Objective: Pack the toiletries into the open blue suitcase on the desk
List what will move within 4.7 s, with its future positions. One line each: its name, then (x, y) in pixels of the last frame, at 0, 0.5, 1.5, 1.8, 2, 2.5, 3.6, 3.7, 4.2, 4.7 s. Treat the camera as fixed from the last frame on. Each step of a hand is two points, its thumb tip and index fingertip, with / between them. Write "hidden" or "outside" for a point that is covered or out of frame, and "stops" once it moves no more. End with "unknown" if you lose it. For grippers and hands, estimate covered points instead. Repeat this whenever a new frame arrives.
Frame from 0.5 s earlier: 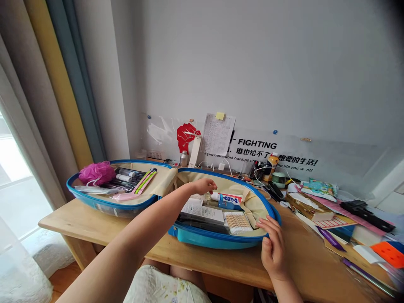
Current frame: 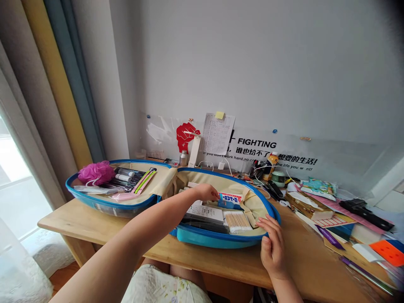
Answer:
left hand: (217, 200)/(218, 200) (210, 207)/(213, 205) (213, 186)/(215, 183) (220, 189)/(219, 185) (221, 189)/(220, 185) (221, 188)/(219, 186) (213, 202)/(217, 203) (213, 205)/(217, 205) (213, 205)/(216, 207) (216, 189)/(215, 191)

